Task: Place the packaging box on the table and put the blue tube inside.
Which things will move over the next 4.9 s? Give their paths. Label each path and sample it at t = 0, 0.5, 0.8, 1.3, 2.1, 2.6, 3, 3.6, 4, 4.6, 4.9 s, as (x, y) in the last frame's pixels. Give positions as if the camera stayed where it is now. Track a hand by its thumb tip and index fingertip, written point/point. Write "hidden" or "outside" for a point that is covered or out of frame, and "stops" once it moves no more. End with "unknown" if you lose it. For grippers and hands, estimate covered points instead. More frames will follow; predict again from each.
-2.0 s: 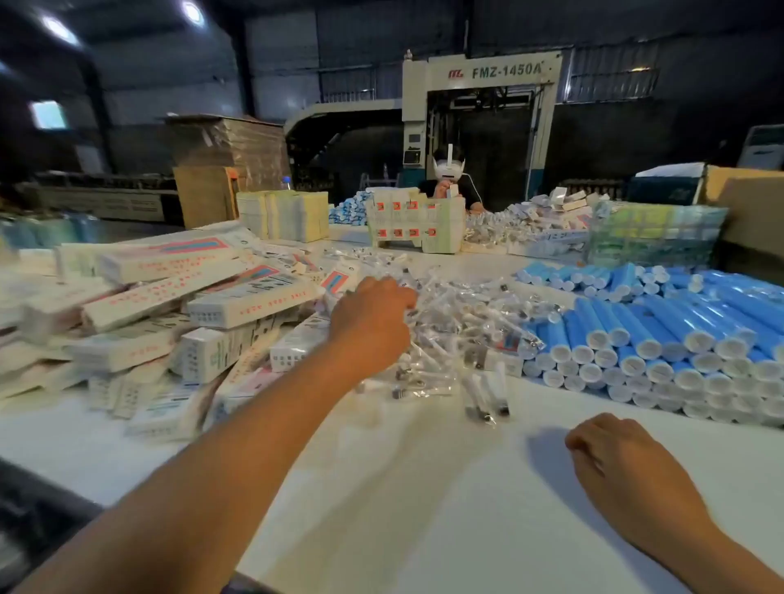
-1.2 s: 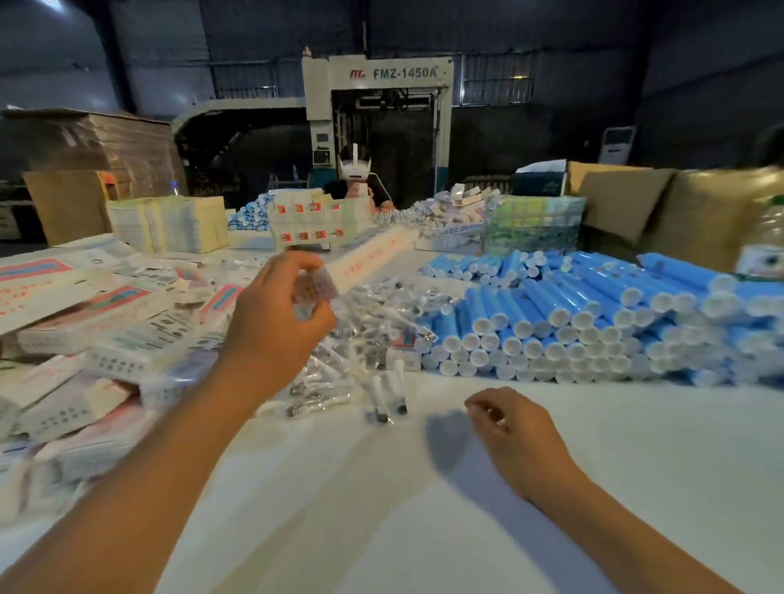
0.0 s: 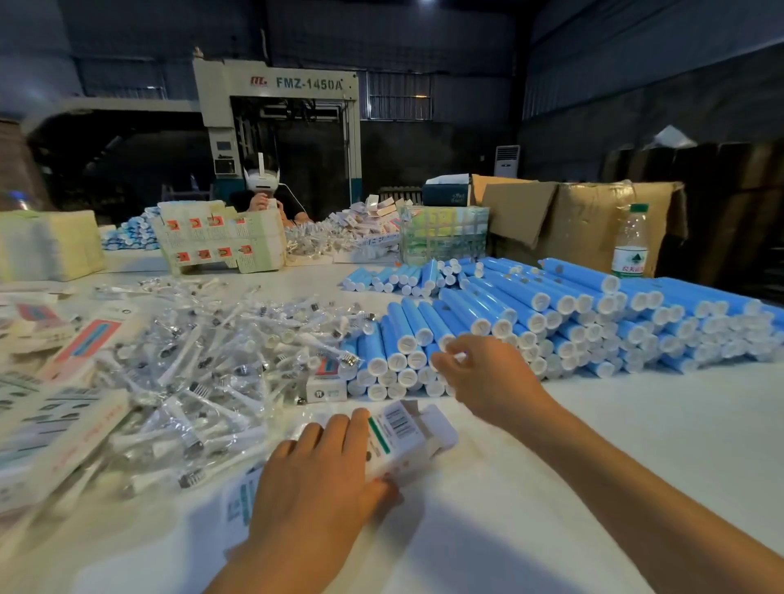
white toothbrush box: (337, 468) (341, 468) (338, 467) (347, 455) (350, 465) (361, 490) (335, 507) (351, 475) (360, 476) (356, 460) (348, 460)
blue tube: (416, 320) (404, 335) (402, 331) (501, 355) (457, 394) hidden hidden hidden hidden hidden hidden
brush head in clear wrapper: (285, 447) (285, 447) (285, 447) (285, 447) (285, 447) (285, 447) (270, 453) (505, 353) (472, 407) hidden hidden
left hand: (406, 465)/(373, 380) (418, 477)/(387, 388) (419, 507)/(385, 411) (411, 452)/(377, 375) (417, 462)/(378, 382) (426, 491)/(397, 422) (421, 505)/(393, 459) (411, 465)/(375, 385) (422, 465)/(387, 384) (413, 455)/(370, 380) (409, 451)/(368, 380)
right hand: (432, 352)/(442, 352) (395, 313)/(395, 321) (387, 309)/(390, 314) (505, 347)/(502, 347) (503, 378)/(497, 391) (380, 366)/(376, 374) (292, 428)/(282, 435) (487, 367)/(492, 370) (452, 396)/(470, 381) (462, 385)/(450, 404) (436, 419)/(422, 404)

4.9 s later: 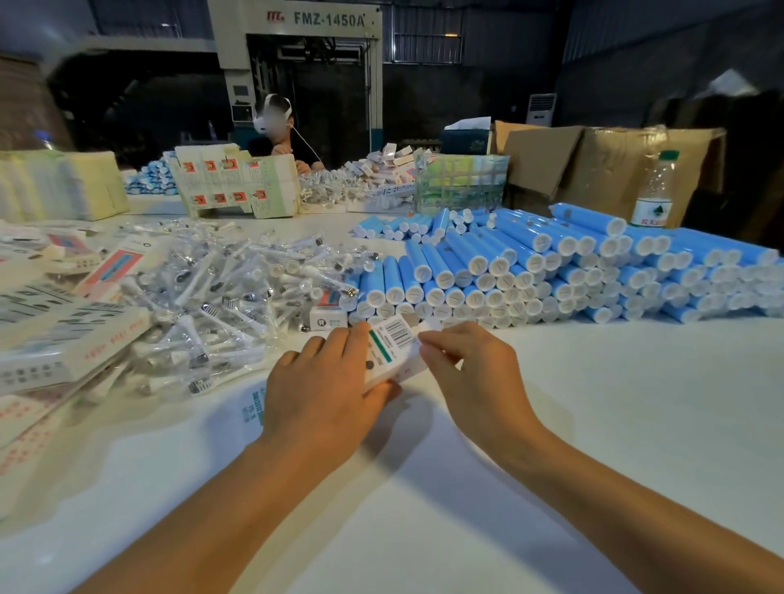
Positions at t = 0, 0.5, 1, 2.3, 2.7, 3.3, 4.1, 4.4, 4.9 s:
white toothbrush box: (341, 371) (343, 383) (346, 373) (352, 381) (346, 380) (341, 379) (331, 380) (342, 401) outside
left hand: (396, 367)/(362, 303) (404, 377)/(378, 311) (404, 366)/(372, 301) (399, 402)/(370, 336) (400, 399)/(369, 335) (394, 403)/(360, 338) (389, 389)/(361, 326) (395, 414)/(378, 382) unknown
right hand: (423, 340)/(412, 328) (444, 343)/(430, 360) (424, 334)/(422, 328) (435, 338)/(410, 338) (430, 338)/(409, 314) (427, 341)/(437, 357) (412, 362)/(418, 353) (387, 407)/(379, 334) outside

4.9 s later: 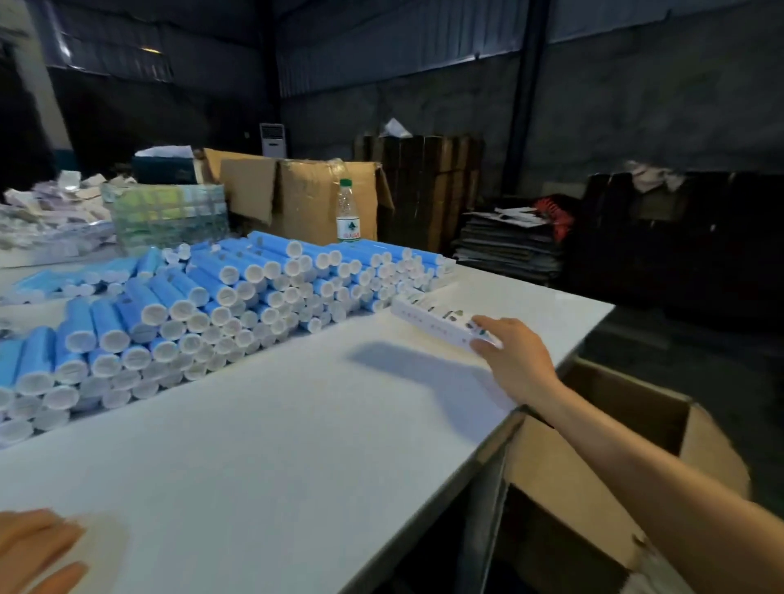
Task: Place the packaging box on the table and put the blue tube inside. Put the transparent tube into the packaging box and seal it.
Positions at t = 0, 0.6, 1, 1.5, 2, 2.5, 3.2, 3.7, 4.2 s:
white toothbrush box: (443, 323) (515, 353) hidden hidden hidden hidden hidden hidden hidden
blue tube: hidden hidden hidden hidden hidden (67, 328) (67, 328) (67, 328) (62, 353)
right hand: (473, 336)/(471, 315) (413, 324)/(406, 312) (90, 464)/(78, 468) (118, 488)/(105, 502) (138, 483)/(113, 478) (137, 394)/(116, 401) (125, 401)/(102, 426) (94, 306)/(87, 297) (51, 315)/(49, 326)

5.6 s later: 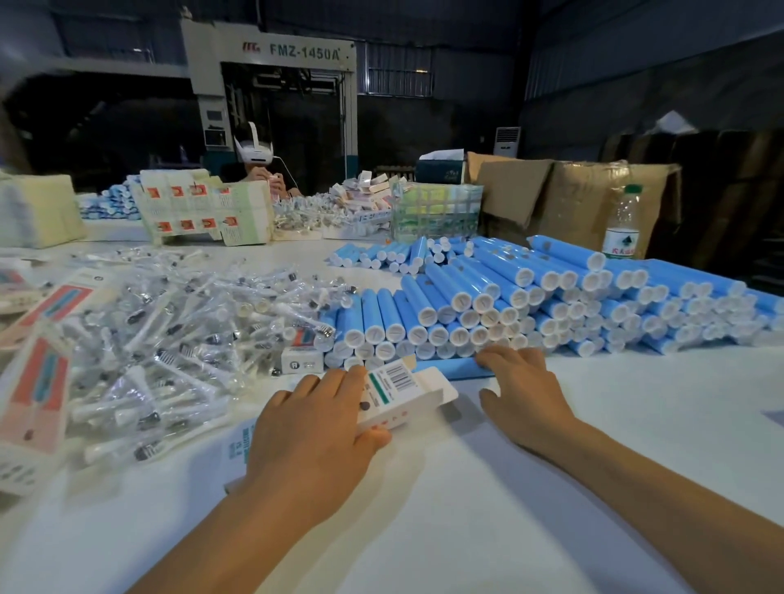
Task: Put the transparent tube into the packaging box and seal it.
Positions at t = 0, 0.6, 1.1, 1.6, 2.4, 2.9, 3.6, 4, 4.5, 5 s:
white toothbrush box: (337, 419) (302, 408) (354, 423) (372, 441) (349, 433) (358, 441) (360, 433) (370, 444) (366, 442) (375, 439)
blue tube: (459, 367) (476, 340) hidden hidden hidden hidden hidden hidden hidden hidden
brush head in clear wrapper: (309, 323) (309, 323) (309, 323) (309, 323) (510, 357) (467, 397) hidden hidden hidden hidden
left hand: (390, 406)/(365, 341) (362, 392)/(337, 331) (402, 416)/(383, 347) (413, 446)/(397, 381) (409, 427)/(386, 357) (425, 437)/(400, 358) (422, 422)/(392, 349) (439, 439)/(419, 362) (432, 428)/(409, 355) (449, 431)/(425, 354)
right hand: (486, 384)/(474, 348) (497, 357)/(486, 338) (462, 381)/(442, 324) (349, 319)/(352, 316) (506, 365)/(494, 358) (490, 382)/(476, 384) (474, 397)/(463, 399) (453, 403)/(446, 377) (446, 396)/(457, 358) (454, 400)/(444, 400)

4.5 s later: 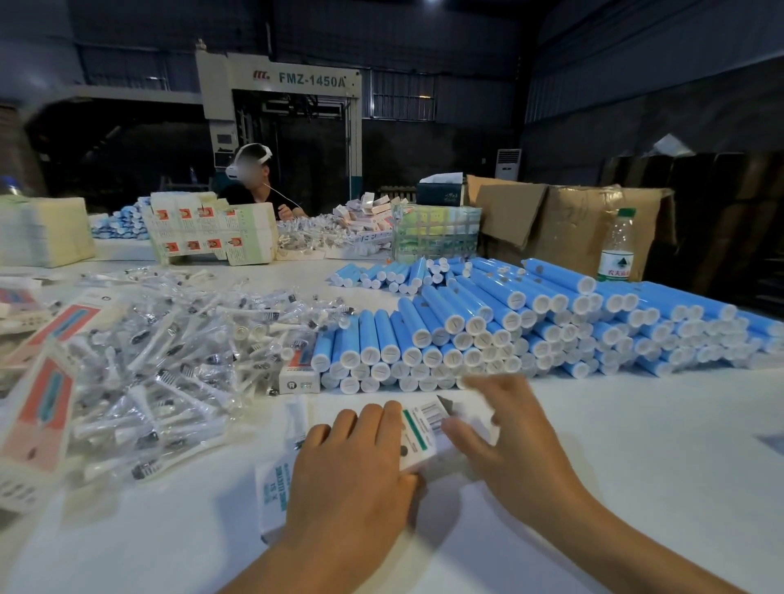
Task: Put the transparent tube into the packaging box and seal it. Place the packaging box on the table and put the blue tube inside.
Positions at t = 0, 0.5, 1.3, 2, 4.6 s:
white toothbrush box: (358, 463) (366, 460) (362, 459) (356, 456) outside
left hand: (422, 450)/(401, 377) (438, 453)/(416, 377) (407, 495)/(388, 416) (403, 493)/(380, 413) (432, 513)/(415, 522)
right hand: (436, 418)/(448, 380) (445, 422)/(435, 422) (451, 415)/(424, 406) (445, 414)/(422, 413) outside

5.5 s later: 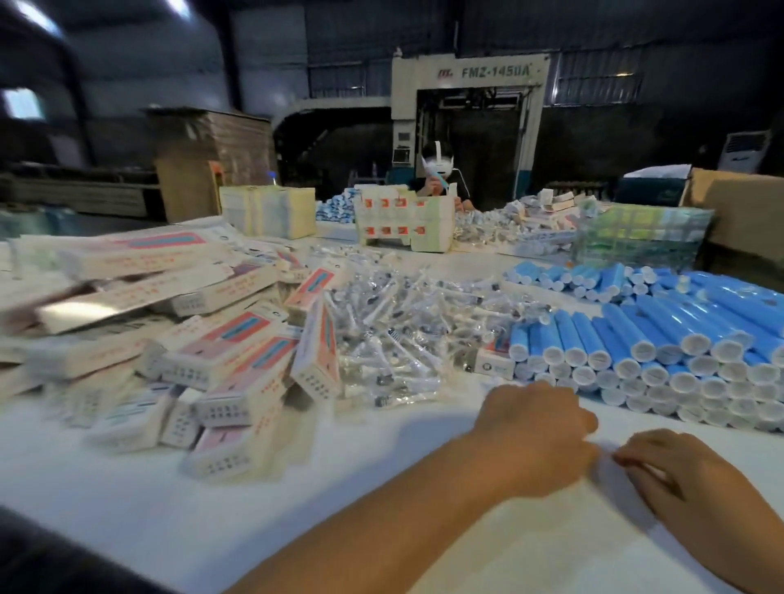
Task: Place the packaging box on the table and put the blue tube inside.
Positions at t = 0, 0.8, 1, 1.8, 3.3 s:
white toothbrush box: (318, 349) (423, 294) (600, 390) (582, 451) (586, 450)
blue tube: hidden hidden hidden (640, 331) outside
left hand: (597, 434)/(584, 426) (418, 319)/(412, 284) (549, 396)/(573, 360) (656, 483)/(615, 390) (650, 486)/(604, 395)
right hand: (635, 500)/(618, 484) (616, 451)/(608, 462) (742, 392)/(673, 417) (705, 384)/(694, 403) (763, 460)/(783, 450)

